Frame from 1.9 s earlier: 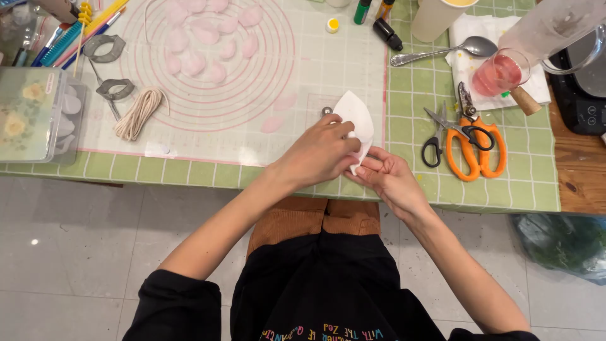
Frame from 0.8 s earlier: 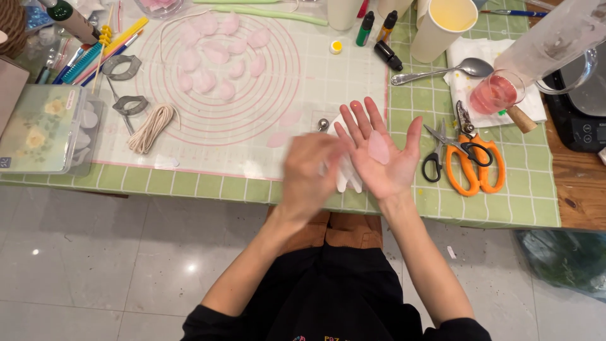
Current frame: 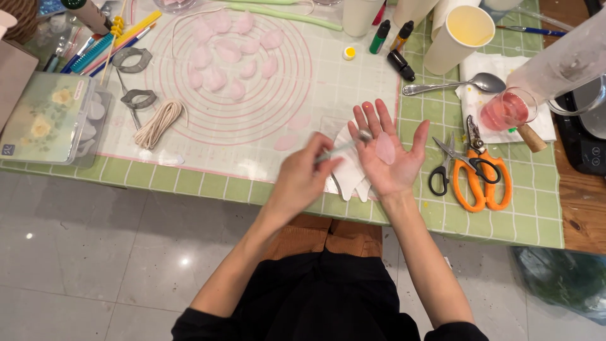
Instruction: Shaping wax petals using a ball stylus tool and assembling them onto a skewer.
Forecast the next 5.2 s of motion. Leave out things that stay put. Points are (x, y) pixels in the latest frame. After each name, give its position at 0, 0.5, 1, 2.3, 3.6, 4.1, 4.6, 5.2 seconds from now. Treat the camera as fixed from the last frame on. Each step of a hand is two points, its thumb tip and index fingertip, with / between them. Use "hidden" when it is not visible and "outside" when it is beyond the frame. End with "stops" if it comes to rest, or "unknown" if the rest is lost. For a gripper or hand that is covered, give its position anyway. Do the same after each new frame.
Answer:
ball stylus with light blue handle: (336, 150) (363, 154) (372, 167) (374, 170) (360, 151) (372, 157) (367, 152) (375, 166)
pink wax petal: (385, 149) (386, 156) (390, 154) (392, 160) (383, 151) (389, 153) (385, 150) (389, 154)
left hand: (338, 159)/(329, 150) (360, 159)/(348, 162) (353, 178)/(368, 163) (359, 180)/(364, 173) (355, 156)/(342, 162) (368, 164)/(359, 162) (366, 156)/(360, 154) (359, 179)/(367, 168)
right hand: (432, 122)/(377, 101) (423, 124)/(384, 119) (433, 127)/(376, 111) (425, 124)/(390, 111) (415, 122)/(381, 110) (419, 124)/(384, 110) (427, 124)/(381, 106) (426, 126)/(382, 107)

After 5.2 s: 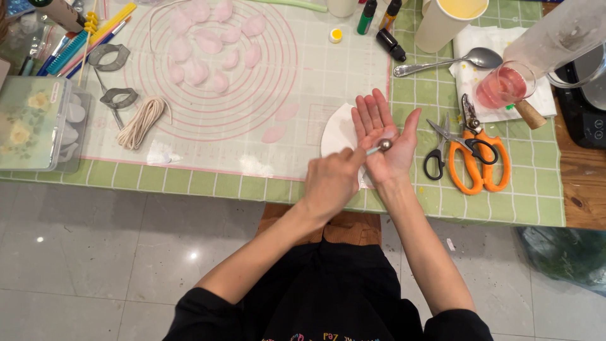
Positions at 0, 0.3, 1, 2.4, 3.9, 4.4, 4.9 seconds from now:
ball stylus with light blue handle: (367, 152) (365, 153) (357, 143) (346, 133) (313, 133) stops
pink wax petal: (383, 139) (384, 139) (377, 138) (375, 133) (347, 132) (355, 142) (351, 146)
left hand: (353, 167)/(360, 155) (363, 159)/(363, 150) (352, 147)/(344, 151) (344, 139)/(338, 139) (343, 128)/(336, 127) (337, 135)/(344, 116) (338, 138)/(340, 131)
right hand: (421, 108)/(375, 91) (427, 105)/(372, 91) (405, 103)/(370, 91) (401, 102)/(366, 96) (351, 125)/(340, 112) (356, 134)/(343, 137) (352, 138)/(338, 139)

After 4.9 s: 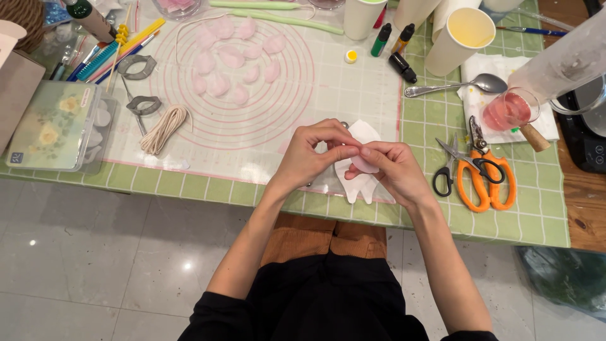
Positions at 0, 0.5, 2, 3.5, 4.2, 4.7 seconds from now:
white petal veiner mold, top half: (353, 165) (353, 165) (353, 165) (355, 154) (378, 132) (371, 139)
pink wax petal: (365, 160) (359, 160) (346, 138) (260, 91) stops
pink wax petal: hidden hidden hidden (298, 123) (363, 161) hidden
left hand: (354, 152)/(356, 145) (348, 149)/(350, 146) (337, 141)/(330, 139) (302, 121)/(304, 115) (361, 163)/(364, 154) (363, 171)/(368, 164)
right hand: (366, 152)/(352, 153) (362, 151)/(347, 155) (358, 145)/(358, 131) (360, 192)/(355, 175) (406, 144)/(402, 135) (392, 166)/(389, 155)

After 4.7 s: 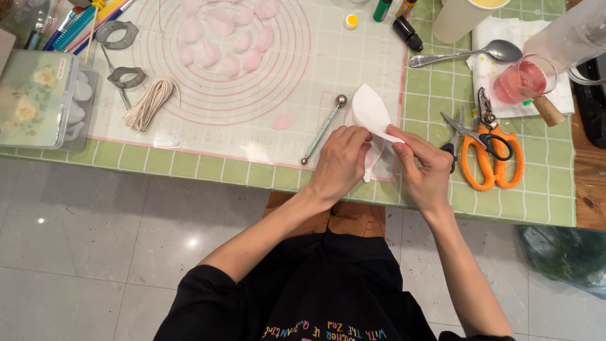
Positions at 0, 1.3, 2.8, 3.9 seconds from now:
white petal veiner mold, top half: (372, 113) (366, 127) (366, 125) (366, 121)
left hand: (363, 148)/(368, 140) (351, 153)/(351, 141) (367, 165)/(369, 157) (359, 157)/(367, 152)
right hand: (395, 142)/(392, 130) (366, 182)/(366, 159) (375, 174)/(384, 141) (383, 156)/(380, 148)

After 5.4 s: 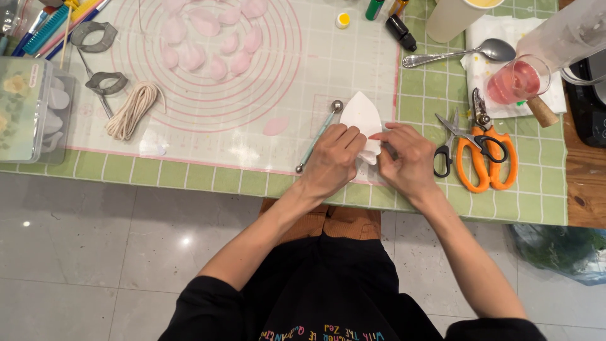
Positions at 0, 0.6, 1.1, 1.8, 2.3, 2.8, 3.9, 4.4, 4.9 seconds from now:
white petal veiner mold, bottom half: (370, 158) (370, 154) (369, 152) (368, 148) (367, 148) (367, 152) (372, 140) (374, 136) (374, 146)
left hand: (350, 152)/(357, 148) (346, 151)/(356, 142) (347, 144)/(356, 139) (345, 142)/(353, 137) (352, 142)/(358, 136) (346, 142)/(355, 139) (354, 141)/(364, 134) (354, 143)/(356, 141) (361, 145)/(360, 141)
right hand: (384, 146)/(376, 135) (383, 150)/(376, 138) (385, 140)/(376, 133) (388, 141)/(376, 131) (388, 141)/(376, 133) (383, 143)/(373, 132) (373, 145)/(372, 136) (373, 134)/(377, 127) (373, 130)/(372, 131)

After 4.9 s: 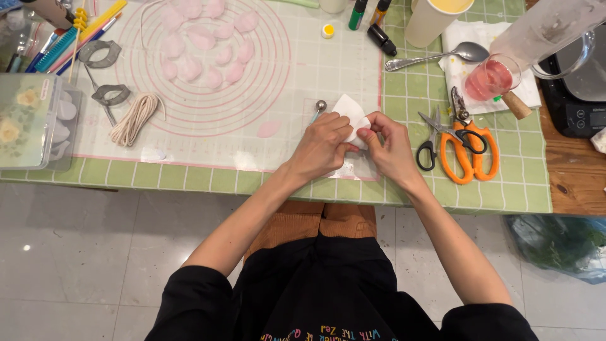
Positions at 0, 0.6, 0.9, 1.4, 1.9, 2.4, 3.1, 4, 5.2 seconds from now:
ball stylus with light blue handle: (316, 115) (316, 115) (316, 115) (316, 115) (316, 115) (316, 115) (326, 112) (355, 122) (356, 129)
white petal veiner mold, top half: (351, 115) (354, 121) (355, 117) (354, 116) (340, 122) stops
white petal veiner mold, bottom half: (358, 141) (357, 162) (355, 154) (361, 159) (355, 167) stops
pink wax petal: hidden hidden (354, 150) (353, 153) (370, 147) (383, 141) (373, 124) (374, 130) (376, 132)
left hand: (349, 144)/(347, 141) (348, 163)/(345, 144) (348, 130)/(353, 109) (356, 165)/(355, 150) (355, 142)/(362, 139) (373, 155)/(371, 143) (311, 122)/(308, 116) (349, 131)/(338, 141) (353, 147)/(341, 142)
right hand: (359, 130)/(359, 131) (356, 177)/(359, 154) (363, 170)/(387, 126) (364, 168)/(392, 121) (420, 133)/(402, 128) (434, 109)/(378, 90) (419, 92)/(371, 77) (411, 99)/(369, 90) (410, 98)/(371, 88)

